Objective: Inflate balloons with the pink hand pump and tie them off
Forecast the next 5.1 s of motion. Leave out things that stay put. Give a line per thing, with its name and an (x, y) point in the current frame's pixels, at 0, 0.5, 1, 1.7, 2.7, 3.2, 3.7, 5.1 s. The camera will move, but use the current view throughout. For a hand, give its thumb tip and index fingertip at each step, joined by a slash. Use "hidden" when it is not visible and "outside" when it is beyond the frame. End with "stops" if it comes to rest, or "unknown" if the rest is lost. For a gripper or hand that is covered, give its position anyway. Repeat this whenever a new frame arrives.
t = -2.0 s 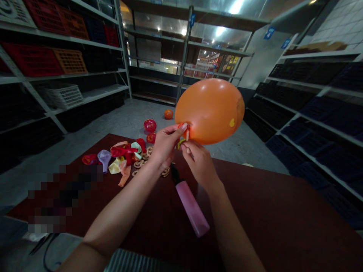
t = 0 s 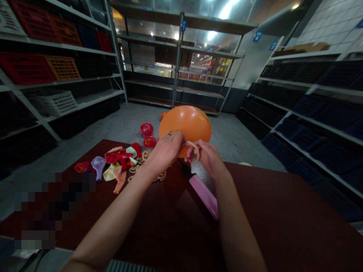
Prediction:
orange balloon with bear print: (185, 126) (179, 130) (184, 135) (189, 139) (188, 138) (188, 140) (189, 128) (194, 130)
short beige cord tie: (194, 148) (189, 151) (185, 147) (186, 155) (173, 140) (190, 140) (188, 140) (180, 139)
left hand: (184, 143)/(184, 144) (183, 144)/(183, 146) (181, 141)/(179, 145) (189, 148)/(188, 149) (177, 127)/(172, 145) (188, 143)/(191, 135) (185, 139)/(186, 141) (177, 131)/(174, 134)
right hand: (197, 140)/(189, 154) (192, 148)/(189, 149) (188, 150)/(186, 152) (188, 147)/(182, 144) (175, 149)/(174, 152) (189, 140)/(187, 143) (190, 141)/(186, 142) (182, 142)/(177, 148)

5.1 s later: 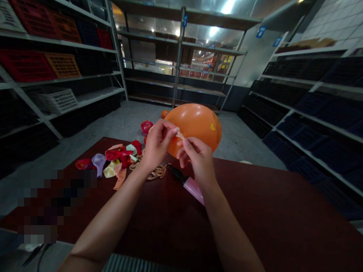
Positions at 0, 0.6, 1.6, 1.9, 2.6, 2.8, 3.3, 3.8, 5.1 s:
orange balloon with bear print: (194, 127) (205, 118) (210, 114) (208, 113) (203, 115) (203, 113) (202, 114) (199, 116) (170, 127)
pink hand pump: (192, 187) (192, 187) (192, 187) (192, 187) (192, 187) (192, 187) (192, 187) (192, 187) (200, 195)
short beige cord tie: (180, 136) (171, 137) (171, 136) (166, 137) (178, 138) (174, 137) (169, 137) (177, 136) hidden
left hand: (177, 128)/(174, 131) (162, 115)/(164, 126) (165, 114)/(166, 124) (159, 112)/(162, 121) (171, 120)/(170, 129) (165, 117)/(163, 125) (159, 117)/(161, 123) (166, 117)/(167, 126) (140, 160)/(144, 156)
right hand: (182, 139)/(177, 145) (177, 147)/(173, 155) (179, 148)/(177, 157) (175, 152)/(177, 163) (182, 147)/(182, 159) (181, 150)/(181, 161) (178, 153)/(178, 165) (185, 147)/(186, 160) (185, 185)/(185, 176)

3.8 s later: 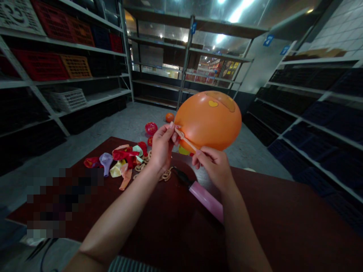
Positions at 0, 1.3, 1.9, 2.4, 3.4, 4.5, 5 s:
orange balloon with bear print: (208, 122) (188, 127) stops
pink hand pump: (204, 197) (205, 201) (192, 204) (192, 202) (188, 216) (188, 213) (200, 195)
pale green balloon: (138, 150) (138, 150) (138, 150) (159, 176) (146, 157) (160, 159) (184, 148)
left hand: (176, 121)/(177, 130) (146, 161)/(150, 158) (141, 162)/(143, 160) (160, 167)/(160, 167) (151, 161)/(149, 157) (165, 160)/(162, 151) (174, 155)/(183, 158)
right hand: (194, 152)/(194, 165) (190, 189)/(189, 181) (185, 182)/(181, 179) (184, 177)/(178, 184) (174, 188)/(168, 197) (178, 181)/(171, 189) (193, 171)/(186, 176)

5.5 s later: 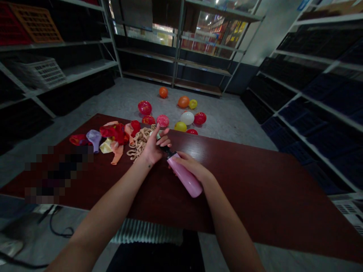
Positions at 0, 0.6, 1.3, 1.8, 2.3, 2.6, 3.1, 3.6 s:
pink hand pump: (183, 174) (168, 152) (172, 147) (179, 141) (181, 142) (177, 145) (165, 150) (168, 148)
pale green balloon: (158, 137) (134, 135) (134, 137) (88, 126) (104, 124) (109, 131) (110, 131) (94, 127)
left hand: (159, 122)/(166, 131) (141, 119)/(149, 125) (142, 117)/(148, 130) (109, 113)/(119, 130) (124, 119)/(129, 134) (132, 119)/(134, 135) (122, 123)/(133, 132) (109, 117)/(123, 129)
right hand: (171, 158)/(170, 158) (171, 163)/(170, 148) (179, 153)/(180, 140) (189, 146)/(189, 136) (190, 147)/(189, 137) (186, 149)/(184, 139) (170, 155)/(171, 144) (174, 153)/(176, 142)

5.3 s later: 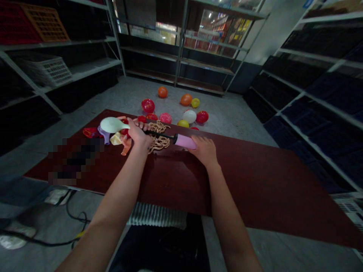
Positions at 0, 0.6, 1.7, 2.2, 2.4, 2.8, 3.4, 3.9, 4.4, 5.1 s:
pink hand pump: (184, 141) (185, 143) (181, 143) (187, 142) (183, 144) (176, 145) (181, 142) (188, 141) (178, 145) (181, 142)
pale green balloon: hidden (115, 133) (111, 127) (113, 127) (121, 127) (131, 128) (116, 126) (107, 127) (130, 128) (115, 129)
right hand: (190, 146)/(191, 138) (189, 149)/(191, 139) (184, 149)/(187, 139) (192, 148)/(193, 138) (188, 149)/(189, 140) (180, 152)/(183, 144) (185, 148)/(187, 138) (192, 147)/(194, 137) (180, 152)/(183, 143) (187, 147)/(188, 138)

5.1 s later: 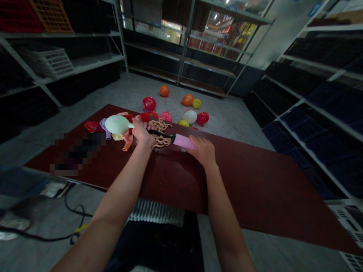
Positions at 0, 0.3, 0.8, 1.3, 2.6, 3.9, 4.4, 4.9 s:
pink hand pump: (182, 141) (188, 141) (182, 142) (175, 141) (181, 143) (191, 142) (178, 145) (185, 142)
pale green balloon: (117, 124) (110, 125) (126, 123) (129, 120) (132, 120) (117, 119) (135, 121) (116, 120)
left hand: (135, 116)/(140, 126) (122, 114)/(132, 125) (139, 113)/(145, 127) (141, 117)/(149, 129) (150, 118)/(152, 131) (137, 116)/(138, 126) (154, 121)/(155, 131) (140, 117)/(139, 126)
right hand: (187, 147)/(190, 138) (193, 146)/(195, 137) (186, 149)/(188, 140) (178, 147)/(181, 138) (185, 150)/(189, 145) (194, 148)/(197, 141) (181, 152)/(185, 147) (191, 146)/(194, 139)

